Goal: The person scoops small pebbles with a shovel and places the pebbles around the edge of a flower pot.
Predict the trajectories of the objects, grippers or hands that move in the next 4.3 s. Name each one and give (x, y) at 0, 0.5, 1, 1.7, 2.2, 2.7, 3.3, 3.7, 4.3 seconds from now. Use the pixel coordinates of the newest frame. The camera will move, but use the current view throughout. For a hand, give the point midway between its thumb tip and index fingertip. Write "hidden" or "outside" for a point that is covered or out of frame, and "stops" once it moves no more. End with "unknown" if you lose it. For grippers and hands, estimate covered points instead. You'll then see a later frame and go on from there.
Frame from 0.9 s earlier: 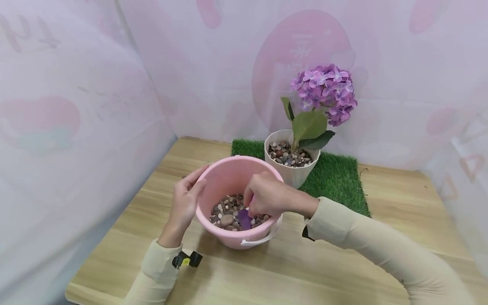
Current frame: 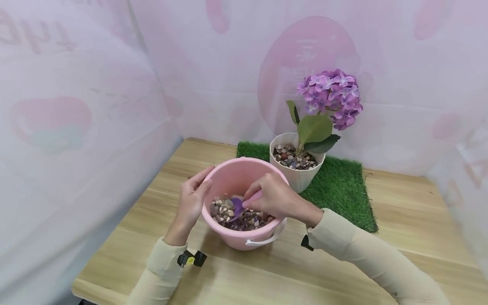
small purple shovel with pink handle: (240, 205) (242, 197) (249, 193) (270, 185) (291, 182) (312, 178) (328, 173) (327, 164) (318, 162)
right hand: (237, 203) (245, 196) (256, 193) (279, 187) (300, 185) (323, 181) (336, 175) (334, 168) (321, 163)

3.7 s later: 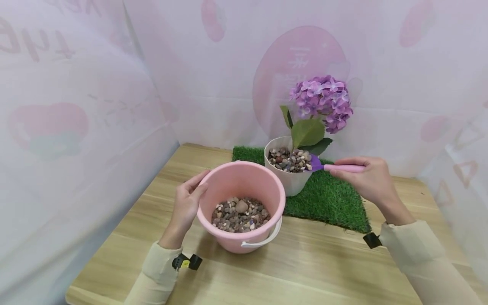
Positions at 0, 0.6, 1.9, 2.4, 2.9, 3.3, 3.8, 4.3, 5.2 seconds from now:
small purple shovel with pink handle: (319, 166) (311, 164) (314, 161) (317, 159) (316, 151) (307, 154) (286, 169) (272, 185) (264, 211)
right hand: (326, 169) (313, 165) (315, 162) (320, 159) (319, 154) (311, 158) (289, 172) (274, 185) (261, 204)

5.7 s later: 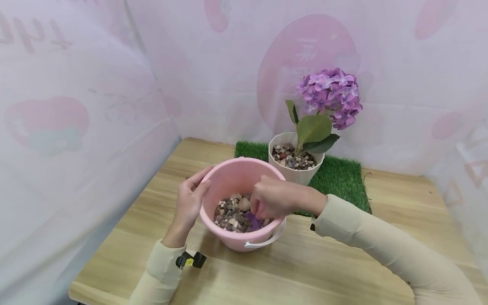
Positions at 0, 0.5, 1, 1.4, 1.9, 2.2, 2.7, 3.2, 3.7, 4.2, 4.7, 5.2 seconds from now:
small purple shovel with pink handle: (256, 219) (249, 218) (241, 205) (242, 196) (255, 190) (265, 186) (284, 181) (305, 176) (326, 171) (337, 170) (338, 174) (338, 175)
right hand: (249, 215) (243, 213) (238, 203) (244, 195) (261, 190) (272, 187) (290, 184) (314, 179) (336, 173) (345, 172) (343, 177) (342, 176)

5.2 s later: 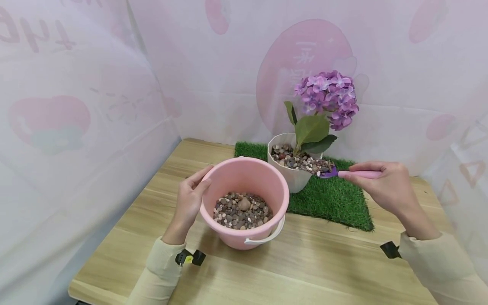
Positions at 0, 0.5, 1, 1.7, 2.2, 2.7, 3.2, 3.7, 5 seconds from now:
small purple shovel with pink handle: (335, 174) (328, 172) (324, 170) (333, 167) (339, 160) (338, 155) (337, 152) (344, 154) (393, 169)
right hand: (339, 175) (331, 173) (325, 168) (335, 165) (342, 160) (337, 156) (335, 154) (344, 157) (394, 174)

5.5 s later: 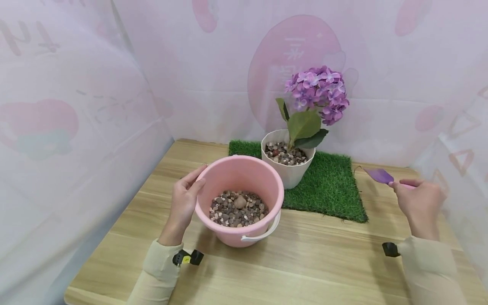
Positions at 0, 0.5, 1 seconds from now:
small purple shovel with pink handle: (387, 180) (382, 188) (378, 195)
right hand: (385, 182) (381, 190) (372, 205)

